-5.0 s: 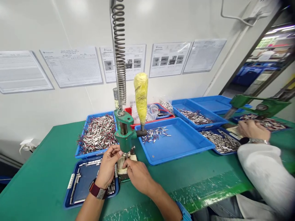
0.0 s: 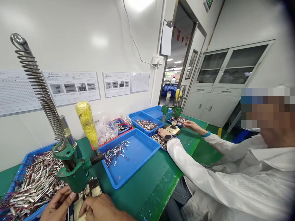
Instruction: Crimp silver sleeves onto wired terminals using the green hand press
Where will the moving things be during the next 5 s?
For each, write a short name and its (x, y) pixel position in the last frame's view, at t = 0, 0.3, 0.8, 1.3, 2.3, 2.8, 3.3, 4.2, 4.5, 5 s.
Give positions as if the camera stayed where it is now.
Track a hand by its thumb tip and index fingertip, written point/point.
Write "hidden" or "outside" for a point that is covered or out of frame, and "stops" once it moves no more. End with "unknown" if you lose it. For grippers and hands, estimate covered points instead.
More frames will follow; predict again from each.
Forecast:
wired terminal: (84, 196) (85, 200) (83, 201) (82, 204) hidden hidden hidden hidden hidden hidden
wired terminal: hidden hidden hidden hidden (115, 162) (108, 163) (89, 199) (85, 199) (85, 198) (82, 202)
right hand: (87, 214)/(78, 215) (89, 215)/(78, 216) (87, 213)/outside (96, 123)/(94, 119) (117, 164)/(116, 164) (108, 162)/(109, 160) (94, 196)/(88, 198) (89, 212)/(78, 217) (87, 215)/(78, 218) (86, 214)/(76, 218)

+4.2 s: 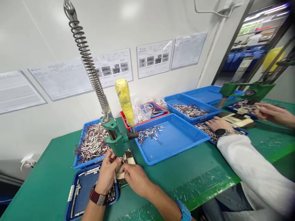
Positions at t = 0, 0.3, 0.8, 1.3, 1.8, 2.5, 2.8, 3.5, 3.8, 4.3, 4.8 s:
wired terminal: hidden hidden hidden hidden hidden hidden hidden (140, 146) (122, 165) (122, 164) (123, 163)
left hand: (121, 156)/(120, 149) (122, 156)/(120, 148) (123, 157)/(121, 147) (123, 159)/(123, 151) (123, 160)/(123, 153) (122, 160)/(122, 153) (121, 156)/(122, 151) (107, 169)/(109, 168) (105, 172)/(109, 170) (108, 169)/(111, 168) (112, 153)/(111, 150)
right hand: (127, 172)/(120, 172) (126, 174)/(120, 173) (126, 173)/(119, 173) (126, 166)/(121, 168) (119, 74)/(111, 81) (139, 110)/(131, 108) (156, 138)/(157, 138) (141, 148)/(140, 149) (126, 165)/(120, 166) (127, 171)/(119, 173) (126, 172)/(118, 172)

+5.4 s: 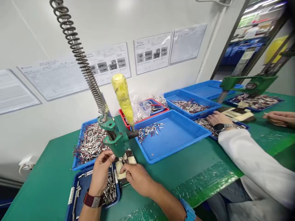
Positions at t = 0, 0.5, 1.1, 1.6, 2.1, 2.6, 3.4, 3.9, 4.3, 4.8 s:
yellow-wrapped press lever: (123, 97) (123, 97) (120, 102) (131, 103) (123, 96) stops
silver sleeve: (115, 156) (122, 160) (120, 163) (122, 160) hidden hidden hidden hidden hidden hidden
wired terminal: hidden hidden hidden hidden hidden (154, 136) (127, 165) (123, 164) stops
silver sleeve: hidden hidden hidden hidden hidden hidden hidden (111, 161) (116, 157) (123, 158)
left hand: (115, 155)/(114, 153) (122, 157)/(120, 149) (123, 162)/(122, 150) (122, 161)/(123, 154) (100, 147)/(94, 141) (102, 166)/(106, 167) (103, 174)/(107, 173) (111, 159)/(109, 158) (115, 155)/(113, 154) (124, 157)/(119, 152)
right hand: (129, 173)/(120, 174) (128, 175)/(121, 174) (111, 75)/(109, 78) (134, 101)/(124, 96) (162, 132)/(157, 131) (156, 139)/(154, 139) (131, 161)/(128, 161) (128, 172)/(120, 172) (127, 172)/(120, 171) (125, 173)/(121, 170)

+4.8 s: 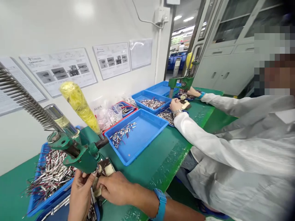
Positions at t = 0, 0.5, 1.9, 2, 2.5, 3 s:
wired terminal: hidden hidden (123, 132) (123, 137) (98, 178) (100, 178)
silver sleeve: hidden hidden hidden hidden (79, 174) (90, 179)
left hand: (96, 171)/(91, 167) (97, 172)/(93, 160) (78, 195)/(85, 189) (78, 197)/(85, 192) (75, 181)/(79, 176) (89, 175)/(89, 168)
right hand: (101, 187)/(98, 186) (79, 93)/(74, 90) (122, 133)/(123, 130) (121, 139)/(122, 136) (102, 182)/(98, 186) (106, 187)/(100, 194)

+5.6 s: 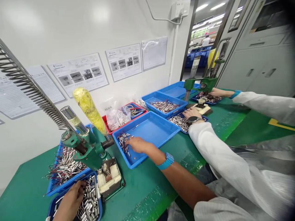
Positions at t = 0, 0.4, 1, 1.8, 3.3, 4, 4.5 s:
yellow-wrapped press lever: (89, 109) (89, 109) (89, 109) (89, 109) hidden (95, 108) (95, 108)
wired terminal: hidden (129, 138) (133, 129) (105, 175) (98, 182) (86, 160) hidden
silver sleeve: hidden (82, 186) (91, 171) (90, 172) (97, 178) (84, 159) hidden
wired terminal: hidden hidden hidden hidden hidden (134, 144) (121, 151)
left hand: (84, 191)/(86, 187) (83, 185)/(81, 187) (90, 170)/(88, 164) (88, 170)/(90, 168) (100, 176)/(101, 167) (88, 164)/(88, 157) (84, 194)/(90, 189)
right hand: (133, 146)/(127, 146) (132, 141)/(132, 141) (135, 130)/(134, 129) (110, 184)/(103, 188) unknown

